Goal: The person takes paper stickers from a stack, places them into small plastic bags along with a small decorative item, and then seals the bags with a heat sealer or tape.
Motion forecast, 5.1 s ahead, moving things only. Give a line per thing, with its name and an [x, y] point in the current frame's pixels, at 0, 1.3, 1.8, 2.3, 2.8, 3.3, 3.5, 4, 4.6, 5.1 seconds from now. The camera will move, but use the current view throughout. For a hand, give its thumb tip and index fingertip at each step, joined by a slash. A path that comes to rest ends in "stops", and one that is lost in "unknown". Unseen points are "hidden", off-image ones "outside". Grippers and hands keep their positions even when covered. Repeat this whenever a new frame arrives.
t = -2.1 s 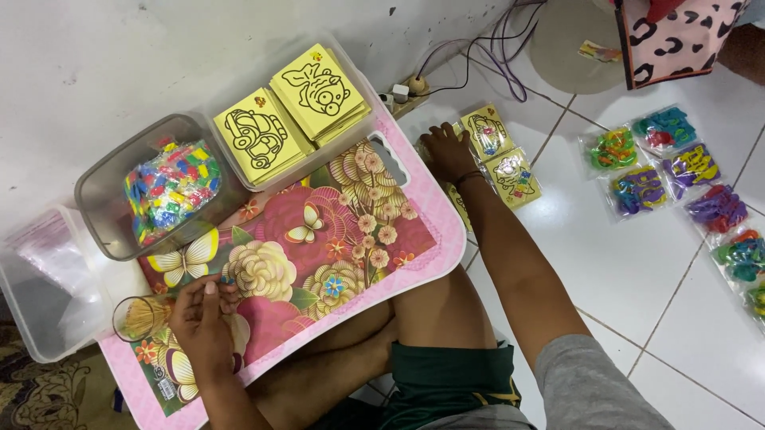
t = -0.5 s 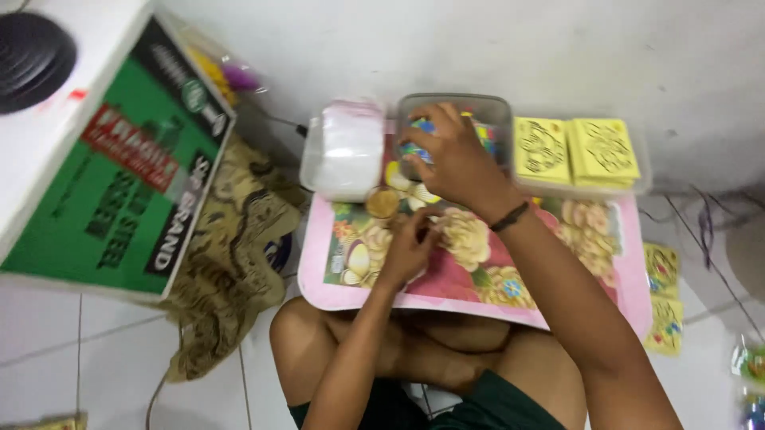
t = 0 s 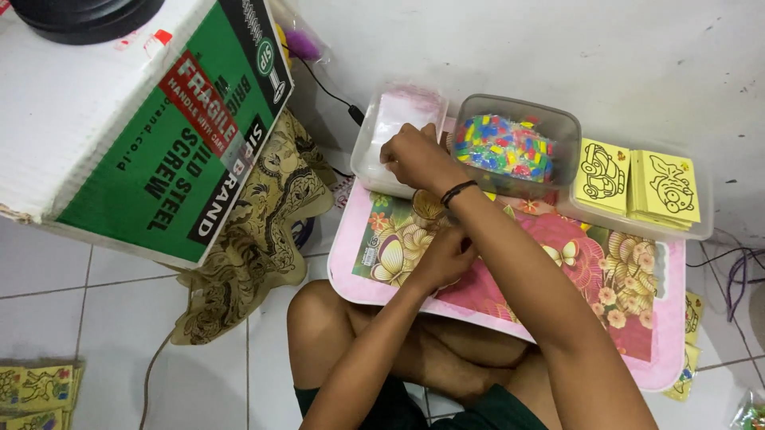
clear plastic bag: [404, 129] [520, 235] [522, 266] [516, 269] [512, 273] stops
left hand: [477, 248]/[485, 243] [494, 249]/[494, 254] [504, 245]/[506, 255] [514, 259]/[515, 269] [507, 251]/[514, 261] [513, 259]/[511, 264] [516, 266]/[518, 265] [511, 263]/[508, 265] [513, 270]/[501, 269] [515, 268]/[505, 269]
right hand: [391, 168]/[389, 164] [576, 234]/[578, 231] [566, 270]/[543, 261] [542, 249]/[541, 249] [538, 258]/[535, 249] [532, 261]/[537, 256] [532, 261]/[538, 256] [536, 260]/[542, 249] [525, 274]/[529, 264] [530, 272]/[538, 248]

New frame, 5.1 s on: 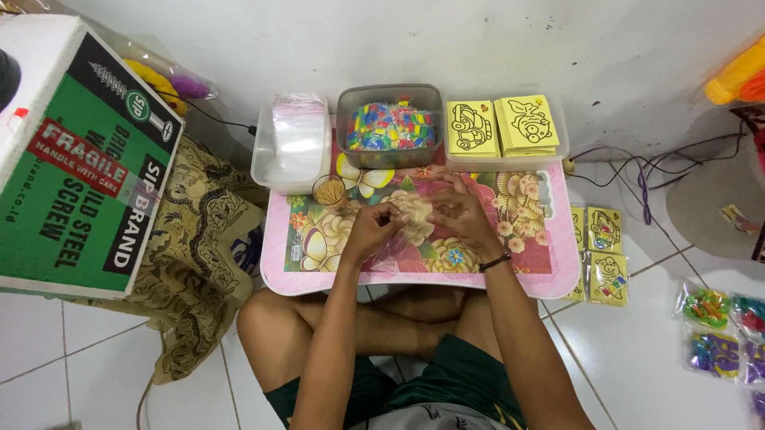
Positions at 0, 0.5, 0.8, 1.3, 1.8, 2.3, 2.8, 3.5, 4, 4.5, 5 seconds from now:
clear plastic bag: [409, 225] [411, 227] [418, 217] [425, 201] [424, 200] [422, 201] [418, 205] [414, 220] [406, 236] [402, 239] [398, 239]
yellow car picture card: [471, 127] [471, 127] [471, 127] [471, 127] [471, 127] [465, 122] [462, 118] [482, 147] [459, 180] [453, 193] [443, 199]
left hand: [408, 219]/[402, 223] [407, 221]/[407, 228] [411, 232]/[410, 233] [399, 217]/[401, 213] [397, 216]/[400, 214] [396, 217]/[399, 215] [395, 217]/[398, 215] [397, 223]/[399, 218] [400, 231]/[403, 227] [397, 229]/[401, 229] [393, 224]/[400, 223]
right hand: [424, 219]/[423, 197] [422, 218]/[423, 214] [431, 206]/[433, 219] [472, 167]/[473, 166] [459, 150]/[486, 137] [485, 142]/[489, 137] [478, 142]/[486, 132] [484, 189]/[494, 150] [471, 182]/[466, 196] [466, 194]/[466, 208] [457, 201]/[459, 209]

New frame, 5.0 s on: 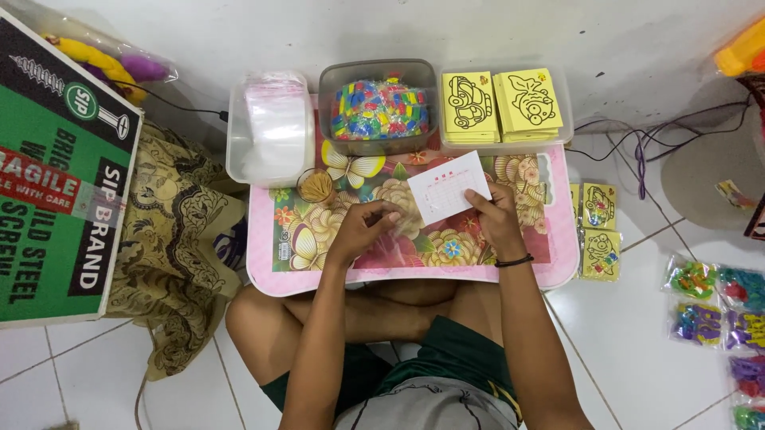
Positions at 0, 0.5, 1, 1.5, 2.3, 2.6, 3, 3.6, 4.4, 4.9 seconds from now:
clear plastic bag: [403, 233] [402, 233] [407, 229] [422, 210] [423, 192] [426, 194] [426, 196] [423, 197] [414, 192] [408, 189]
yellow car picture card: [449, 188] [449, 200] [446, 205] [459, 208] [447, 191] [438, 193] [422, 196] [411, 197] [397, 194] [394, 190]
left hand: [397, 217]/[404, 215] [398, 220]/[406, 208] [400, 225]/[410, 220] [366, 196]/[402, 193] [386, 202]/[374, 164] [390, 205]/[392, 188] [393, 211]/[392, 192] [395, 208]/[390, 189] [388, 204]/[383, 178] [382, 200]/[378, 177]
right hand: [466, 191]/[468, 199] [465, 205]/[470, 209] [455, 215]/[458, 213] [469, 220]/[469, 210] [452, 197]/[481, 157] [457, 200]/[462, 187] [452, 196]/[459, 180] [446, 205]/[449, 191] [476, 178]/[468, 187] [421, 107]/[415, 101]

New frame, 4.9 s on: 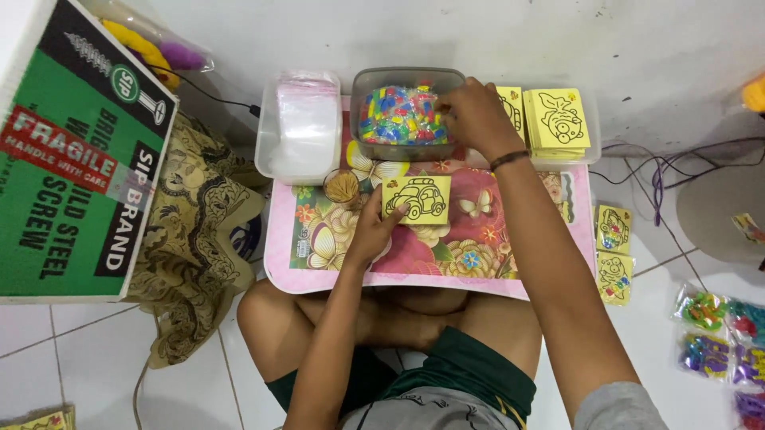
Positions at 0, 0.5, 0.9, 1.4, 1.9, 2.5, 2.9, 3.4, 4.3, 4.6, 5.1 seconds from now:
clear plastic bag: [429, 199] [428, 200] [429, 200] [432, 199] [434, 202] [432, 204] [431, 210] [428, 218] [428, 213] [426, 198] [444, 192]
yellow car picture card: [416, 199] [415, 200] [415, 200] [415, 198] [417, 203] [418, 204] [423, 210] [421, 218] [421, 212] [413, 200] [431, 187]
small multicolored packet: hidden hidden [453, 107] [494, 202] [472, 195] [441, 196] [429, 202] [423, 210] [412, 203] [402, 192] hidden
left hand: [403, 208]/[401, 185] [404, 207]/[402, 183] [404, 209]/[402, 188] [404, 207]/[400, 181] [406, 210]/[403, 184] [408, 210]/[406, 183] [409, 216]/[410, 191] [411, 216]/[412, 203] [398, 206]/[407, 189] [391, 197]/[393, 180] [385, 198]/[386, 178]
right hand: [448, 120]/[442, 114] [441, 124]/[426, 107] [451, 107]/[452, 101] [501, 197]/[516, 183] [485, 196]/[498, 188] [453, 196]/[474, 187] [430, 201]/[443, 189] [439, 216]/[440, 210] [438, 210]/[440, 200] [513, 159]/[522, 152] [357, 205]/[346, 188]

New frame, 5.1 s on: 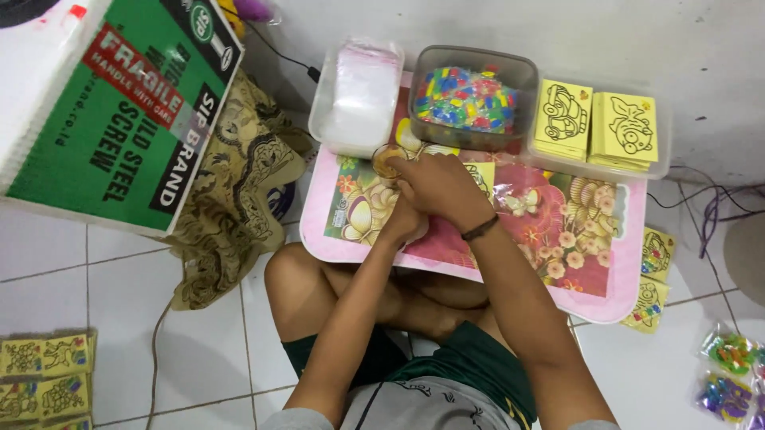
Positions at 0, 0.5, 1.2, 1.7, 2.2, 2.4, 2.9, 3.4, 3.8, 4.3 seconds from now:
clear plastic bag: [493, 188] [490, 186] [472, 190] stops
yellow car picture card: [479, 180] [480, 180] [458, 190] stops
wooden toothpick: hidden hidden [529, 149] [514, 195] [480, 190] [474, 192] hidden hidden hidden hidden
left hand: [430, 184]/[434, 164] [426, 192]/[434, 172] [442, 182]/[445, 162] [431, 181]/[433, 164] [433, 181]/[431, 168] [447, 189]/[442, 176] [454, 191]/[446, 177] [451, 191]/[445, 175] stops
right hand: [404, 186]/[395, 167] [395, 184]/[393, 178] [553, 150]/[555, 144] [531, 199]/[532, 192] [487, 194]/[491, 181] [486, 196]/[490, 185] [526, 192]/[508, 190] [534, 193]/[492, 181] [529, 191]/[471, 189] [580, 204]/[522, 177]

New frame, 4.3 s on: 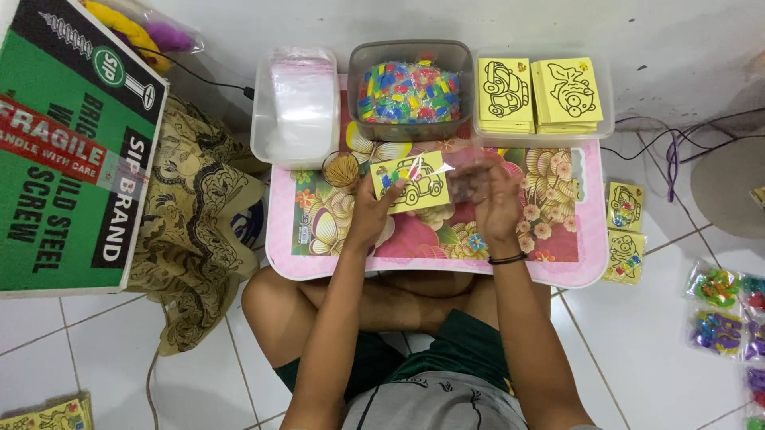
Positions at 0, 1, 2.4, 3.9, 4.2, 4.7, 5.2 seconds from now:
clear plastic bag: [424, 180] [433, 202] [441, 207] [444, 186] [444, 187] [452, 184] [546, 195]
yellow car picture card: [410, 182] [431, 212] [442, 208] [445, 186] [445, 187] [452, 184] [546, 195]
small multicolored packet: [396, 177] [425, 231] [441, 220] [444, 201] [444, 201] [451, 198] [541, 211]
left hand: [400, 183]/[395, 168] [405, 186]/[390, 155] [419, 195]/[413, 168] [411, 188]/[405, 165] [412, 188]/[408, 168] [415, 190]/[421, 189] [413, 192]/[419, 192]
right hand: [527, 174]/[469, 158] [458, 188]/[455, 166] [457, 180]/[465, 161] [463, 178]/[456, 175] [463, 178]/[456, 175] [472, 176]/[464, 174] [568, 187]/[563, 182]

